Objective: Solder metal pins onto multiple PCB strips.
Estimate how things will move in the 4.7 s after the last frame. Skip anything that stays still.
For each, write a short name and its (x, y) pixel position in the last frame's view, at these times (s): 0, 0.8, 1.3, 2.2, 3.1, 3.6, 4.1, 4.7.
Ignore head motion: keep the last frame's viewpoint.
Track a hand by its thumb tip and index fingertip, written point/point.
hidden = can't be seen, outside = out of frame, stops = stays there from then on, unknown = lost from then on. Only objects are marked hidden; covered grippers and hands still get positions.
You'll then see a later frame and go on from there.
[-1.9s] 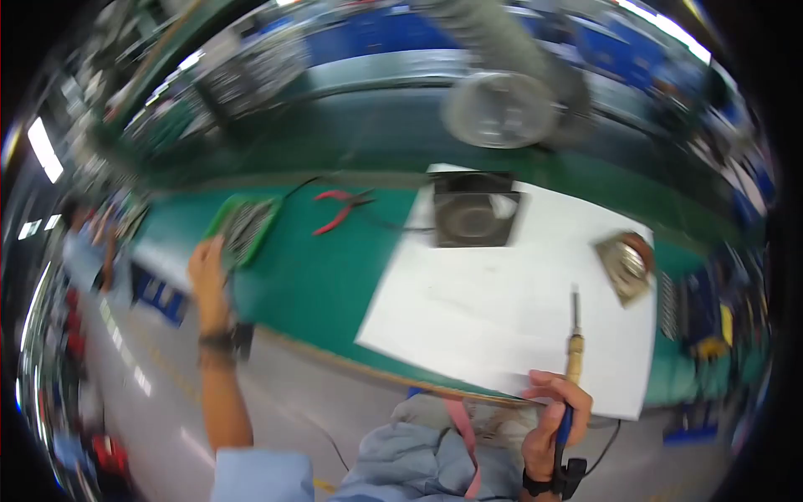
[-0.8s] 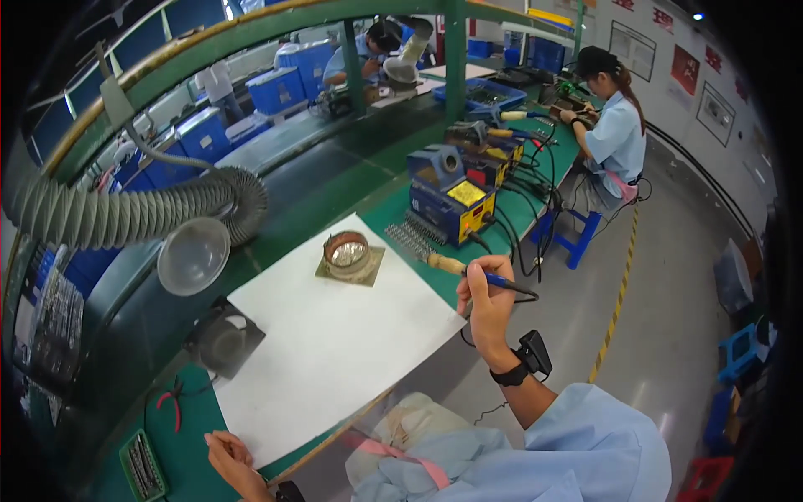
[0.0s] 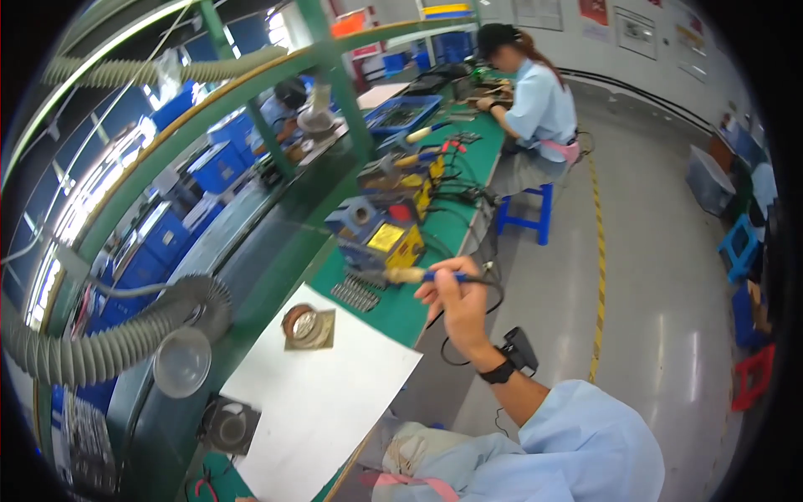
soldering iron with wooden and blue handle: (409, 275) (391, 218) (369, 243) (321, 271) (365, 216) (353, 226) stops
solder wire: hidden hidden (243, 494) hidden hidden (259, 491) stops
left hand: (245, 501)/outside (241, 501)/(251, 498) (247, 500)/(259, 498) (256, 500)/(268, 500) (260, 499)/(270, 498) stops
right hand: (439, 272)/(431, 272) (434, 209)/(425, 207) (414, 249)/(408, 238) (353, 287)/(346, 282) (389, 210)/(388, 203) (359, 301)/(367, 275) (359, 298)/(363, 272) (357, 295)/(358, 270)

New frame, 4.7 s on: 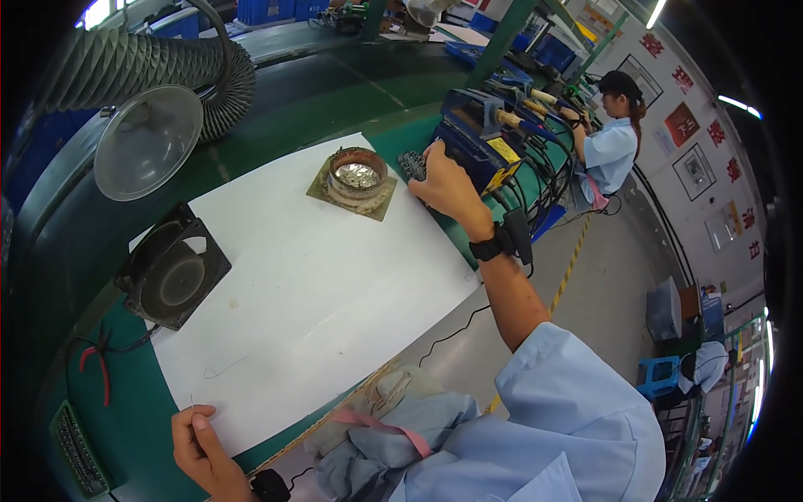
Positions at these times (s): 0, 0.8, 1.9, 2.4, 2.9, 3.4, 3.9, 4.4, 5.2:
solder wire: (192, 400) hidden (203, 397) (208, 396) (210, 392) (214, 394) hidden hidden hidden
PCB strip with metal pins: hidden hidden (285, 351) (289, 347) (291, 328) (277, 342) (277, 342) (279, 336) (266, 340)
PCB strip with metal pins: hidden hidden (292, 332) (312, 320) (313, 298) (313, 300) (307, 328) (295, 335) (292, 343)
PCB strip with metal pins: hidden hidden (338, 256) (338, 256) (338, 256) (338, 256) (338, 256) (338, 256) (327, 303)
PCB strip with metal pins: hidden hidden (321, 255) (321, 255) (321, 255) (321, 255) (321, 255) (321, 255) (307, 298)
left hand: (195, 415)/(208, 416) (191, 416)/(204, 419) (202, 411)/(213, 411) (206, 407)/(216, 410) (211, 403)/(217, 407) (215, 406)/(217, 407) (260, 422)/(244, 410) (289, 396)/(276, 374) (288, 398)/(273, 376)
right hand: (415, 182)/(432, 158) (341, 255)/(349, 227) (276, 317)/(281, 305) (304, 310)/(300, 276) (305, 366)/(288, 336) (339, 329)/(324, 296) (343, 364)/(322, 311) (340, 350)/(318, 313) (351, 329)/(342, 288)

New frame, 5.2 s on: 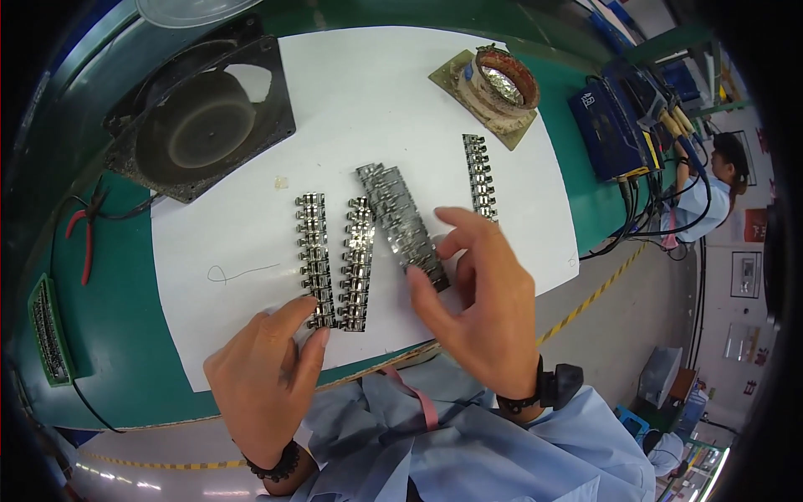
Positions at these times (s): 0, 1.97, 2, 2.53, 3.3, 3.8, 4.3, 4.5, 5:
PCB strip with metal pins: (413, 231) (415, 233) (417, 234) (404, 254) stops
PCB strip with metal pins: (385, 213) (445, 177) (445, 177) (445, 177) (452, 185) (458, 223) (467, 219) (503, 220) (456, 240)
right hand: (428, 274)/(441, 220) (451, 270)/(445, 229) (453, 267)/(447, 230) (455, 269)/(447, 248) (480, 221)/(492, 199) (470, 282)/(469, 257) (485, 271)/(487, 241) (545, 251)/(544, 234) (467, 244)/(459, 222)

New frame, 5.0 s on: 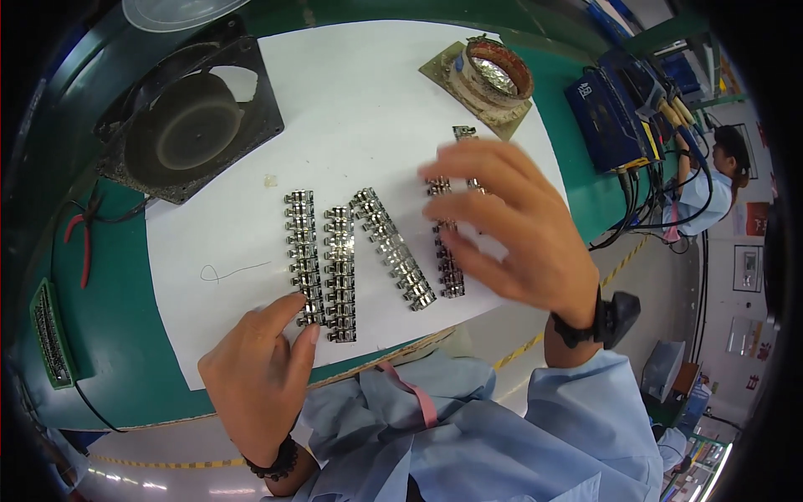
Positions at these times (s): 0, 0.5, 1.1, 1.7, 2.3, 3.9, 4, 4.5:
PCB strip with metal pins: (304, 257) (296, 263) (297, 266) (293, 266) (293, 265) (294, 268) (299, 275) (299, 275)
PCB strip with metal pins: (393, 248) (369, 223) (380, 231) (380, 231) (380, 231) (374, 236) (375, 232) (386, 249)
PCB strip with metal pins: (445, 238) (445, 238) (445, 238) (445, 238) (445, 238) (416, 222) (412, 216) (439, 249)
PCB strip with metal pins: (470, 169) (470, 169) (470, 169) (510, 202) (549, 217) (508, 212) stops
left hand: (308, 334)/(291, 307) (300, 339)/(287, 318) (301, 343)/(285, 322) (295, 341)/(280, 322) (294, 337)/(281, 317) (331, 343)/(287, 332) (329, 340)/(286, 332) (216, 339)/(221, 342)
right hand: (457, 237)/(446, 214) (364, 346)/(348, 296) (476, 230)/(493, 187) (532, 244)/(542, 209) (570, 229)/(582, 198) (392, 342)/(372, 278) (403, 341)/(387, 273) (694, 160)/(684, 146)

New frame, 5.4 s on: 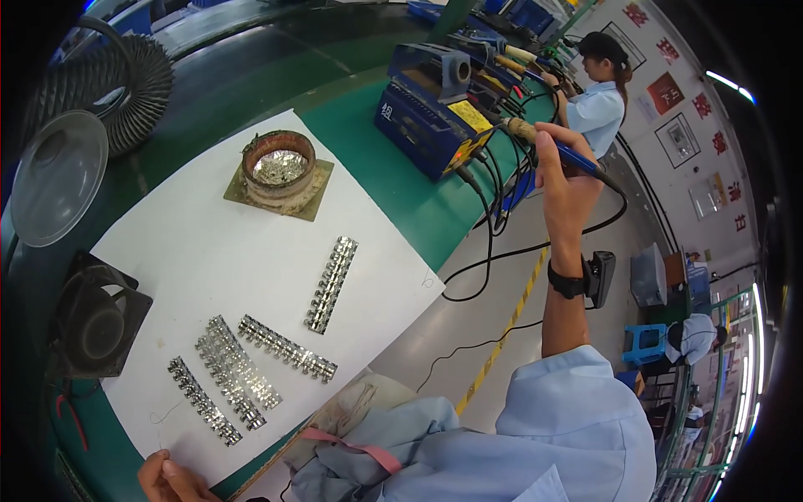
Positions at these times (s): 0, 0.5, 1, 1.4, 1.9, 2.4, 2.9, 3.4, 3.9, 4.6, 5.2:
soldering iron with wooden and blue handle: (524, 131) (539, 113) (510, 238) (314, 404) (336, 338) (235, 356) (229, 324) (255, 333) (227, 386) (216, 388) (217, 386)
solder wire: hidden hidden hidden hidden hidden (154, 443) (158, 448) (165, 439) (169, 437) (172, 433) (173, 431)
PCB strip with metal pins: (203, 400) (203, 400) (203, 400) (203, 400) (203, 400) (205, 408) (195, 417) stops
left hand: (163, 459)/(167, 458) (164, 457)/(163, 452) (237, 467)/(226, 468) (315, 465)/(302, 454) (182, 468)/(179, 474) (149, 457)/(153, 466) (152, 459)/(157, 473) (156, 446)/(161, 466) (167, 440)/(166, 461) (166, 441)/(172, 458) (169, 437)/(173, 452)
right hand: (546, 133)/(544, 127) (561, 114)/(554, 114) (512, 343)/(496, 288) (334, 454)/(312, 456) (316, 426)/(315, 418) (253, 448)/(237, 431) (249, 436)/(240, 382) (294, 362)/(292, 293) (256, 394)/(260, 334) (248, 403)/(255, 361) (248, 404)/(258, 364)

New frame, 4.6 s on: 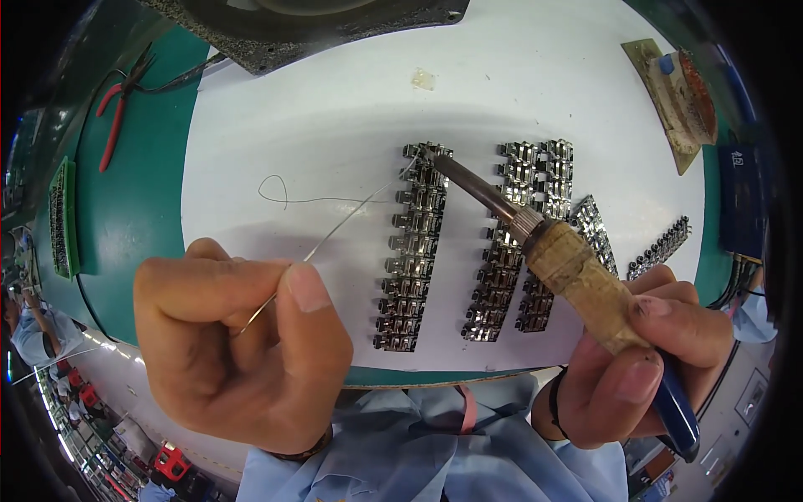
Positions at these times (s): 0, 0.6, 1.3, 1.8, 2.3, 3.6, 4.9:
soldering iron with wooden and blue handle: (580, 276) (576, 270) (626, 241) (600, 267) (592, 257) (614, 272) (609, 235)
solder wire: (319, 246) (321, 241) (318, 235) (326, 236) (326, 238) (330, 241) (341, 229)
left hand: (289, 254)/(273, 293) (299, 245)/(283, 279) (307, 251)/(271, 274) (300, 238)/(287, 272) (304, 242)/(287, 268) (305, 239)/(291, 273) (326, 234)/(308, 257)
right hand: (641, 367)/(651, 295) (640, 368)/(642, 296) (675, 389)/(676, 305) (683, 388)/(681, 277) (675, 361)/(672, 255) (672, 348)/(660, 246) (682, 306)/(652, 227)

